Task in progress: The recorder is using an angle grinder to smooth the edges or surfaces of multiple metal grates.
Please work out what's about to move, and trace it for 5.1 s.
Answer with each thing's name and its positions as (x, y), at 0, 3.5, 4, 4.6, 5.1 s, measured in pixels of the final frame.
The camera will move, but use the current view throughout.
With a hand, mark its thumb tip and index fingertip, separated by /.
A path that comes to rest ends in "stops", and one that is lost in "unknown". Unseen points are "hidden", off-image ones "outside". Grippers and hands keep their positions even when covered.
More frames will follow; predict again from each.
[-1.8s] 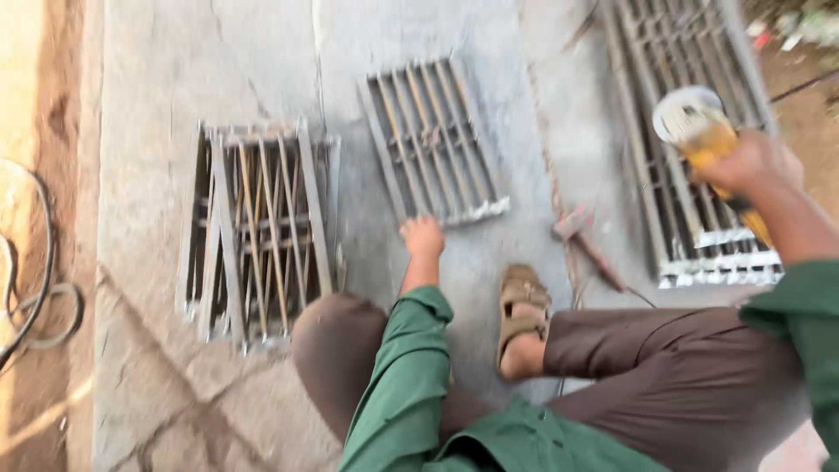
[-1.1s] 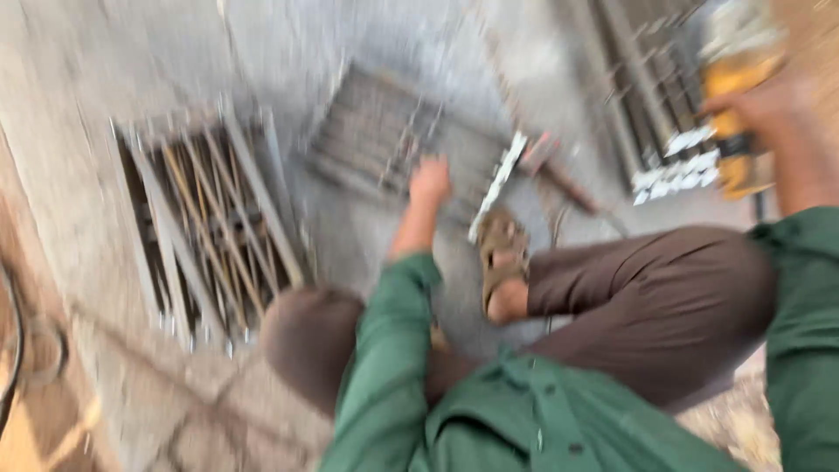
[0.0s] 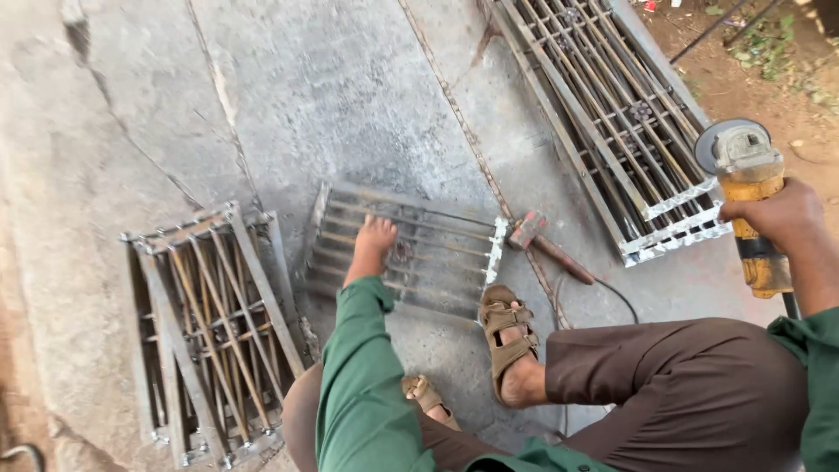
yellow angle grinder: (752, 197) (738, 195) (739, 180) (741, 162) (714, 162)
small metal grate: (404, 252) (400, 156) (404, 141) (399, 157) (415, 224)
left hand: (387, 241)/(393, 227) (397, 192)/(397, 193) (392, 162)/(392, 175) (384, 208)/(383, 213) (471, 287)/(467, 288)
right hand: (722, 213)/(754, 205) (741, 175)/(758, 179) unknown

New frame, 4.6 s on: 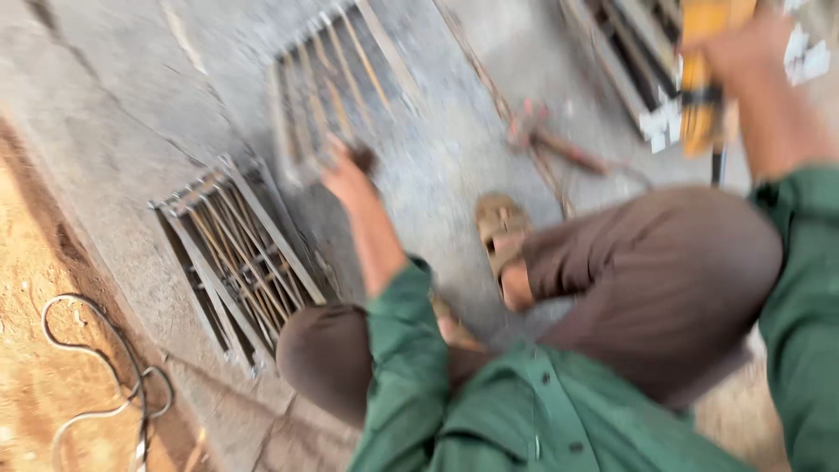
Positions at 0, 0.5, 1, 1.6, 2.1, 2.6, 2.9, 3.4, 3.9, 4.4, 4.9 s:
yellow angle grinder: (713, 46) (677, 49) (436, 205) (424, 231) stops
small metal grate: (338, 87) (365, 160) (315, 245) stops
left hand: (334, 144)/(338, 151) (445, 218)/(442, 220) (499, 228)/(472, 217) (462, 236)/(460, 235) (460, 237)/(461, 235) (469, 235)/(462, 233) (466, 234)/(465, 232) (463, 236)/(460, 231) (467, 235)/(460, 231) (476, 222)/(456, 220) (478, 216)/(469, 216)
right hand: (673, 59)/(718, 49) (643, 82)/(689, 25) (441, 225)/(444, 193) (426, 252)/(426, 214) (427, 252)/(425, 215) (430, 251)/(423, 214) (428, 250)/(422, 215) (426, 250)/(421, 213) (427, 252)/(419, 215) (435, 257)/(429, 225) (433, 253)/(429, 222)

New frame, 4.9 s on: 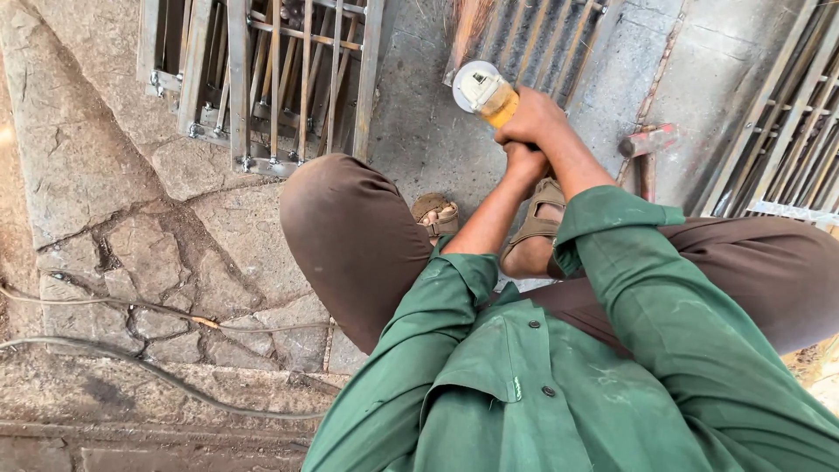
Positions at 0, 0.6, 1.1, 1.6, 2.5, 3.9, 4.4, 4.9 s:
yellow angle grinder: (502, 110) (504, 110) (502, 110) (501, 109) (498, 101) (514, 99) (517, 101) (526, 91)
left hand: (563, 141)/(538, 132) (566, 141)/(537, 126) (565, 138)/(536, 130) (558, 150)/(531, 126) (562, 133)/(537, 130) (573, 139)/(550, 127) (575, 137)/(548, 125) (579, 136)/(557, 120)
right hand: (499, 138)/(516, 103) (502, 140)/(518, 107) (502, 138)/(518, 104) (498, 141)/(509, 121) (507, 138)/(522, 110) (514, 133)/(531, 117) (519, 132)/(532, 116) (518, 125)/(534, 112)

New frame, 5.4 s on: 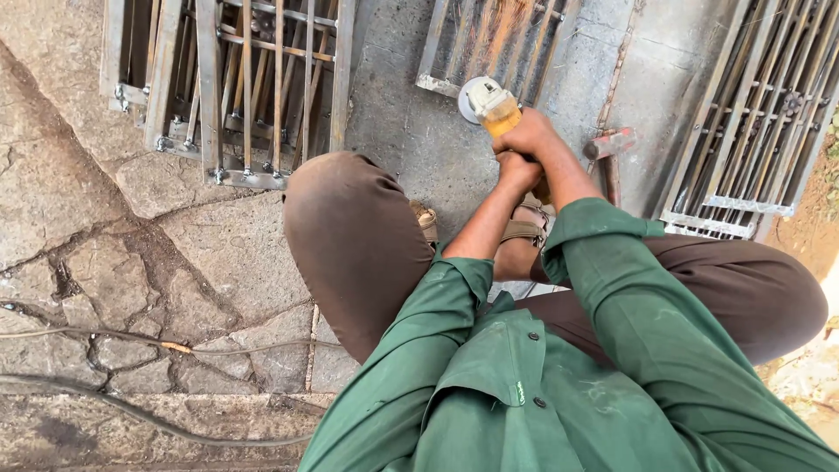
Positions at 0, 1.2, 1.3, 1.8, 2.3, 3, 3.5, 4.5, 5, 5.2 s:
yellow angle grinder: hidden (519, 128) (520, 127) (518, 134) (510, 134) (518, 145) (530, 156) (520, 151) (516, 167) (525, 169)
left hand: (552, 158)/(532, 141) (566, 172)/(547, 154) (567, 173)/(548, 157) (566, 175)/(542, 157) (560, 174)/(541, 159) (561, 185)/(543, 172) (565, 202)/(551, 184) (561, 199)/(542, 182) (548, 202)/(538, 179) (555, 206)/(545, 184)

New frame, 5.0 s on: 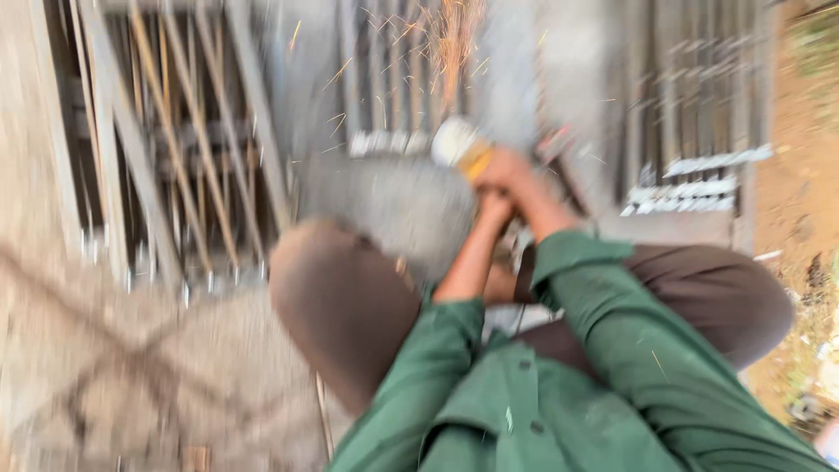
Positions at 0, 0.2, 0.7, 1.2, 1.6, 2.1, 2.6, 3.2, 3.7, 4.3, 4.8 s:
yellow angle grinder: (476, 161) (487, 159) (499, 155) (492, 156) (489, 158) (486, 161) (483, 163) (494, 165) (496, 165) (493, 162) (490, 159)
left hand: (520, 183)/(505, 164) (526, 187)/(511, 167) (522, 194)/(513, 184) (521, 193)/(513, 183) (518, 197)/(510, 192) (516, 201)/(508, 190) (513, 199)/(506, 188) (517, 208)/(510, 199) (515, 211)/(512, 201) (518, 211)/(509, 198) (514, 208)/(501, 194)
right hand: (474, 177)/(487, 157) (479, 180)/(495, 158) (484, 171)/(507, 150) (479, 176)/(502, 151) (479, 179)/(500, 153) (477, 183)/(499, 155) (473, 184)/(493, 154) (483, 182)/(505, 158) (484, 183)/(503, 157) (482, 179)/(504, 149) (480, 177)/(501, 149)

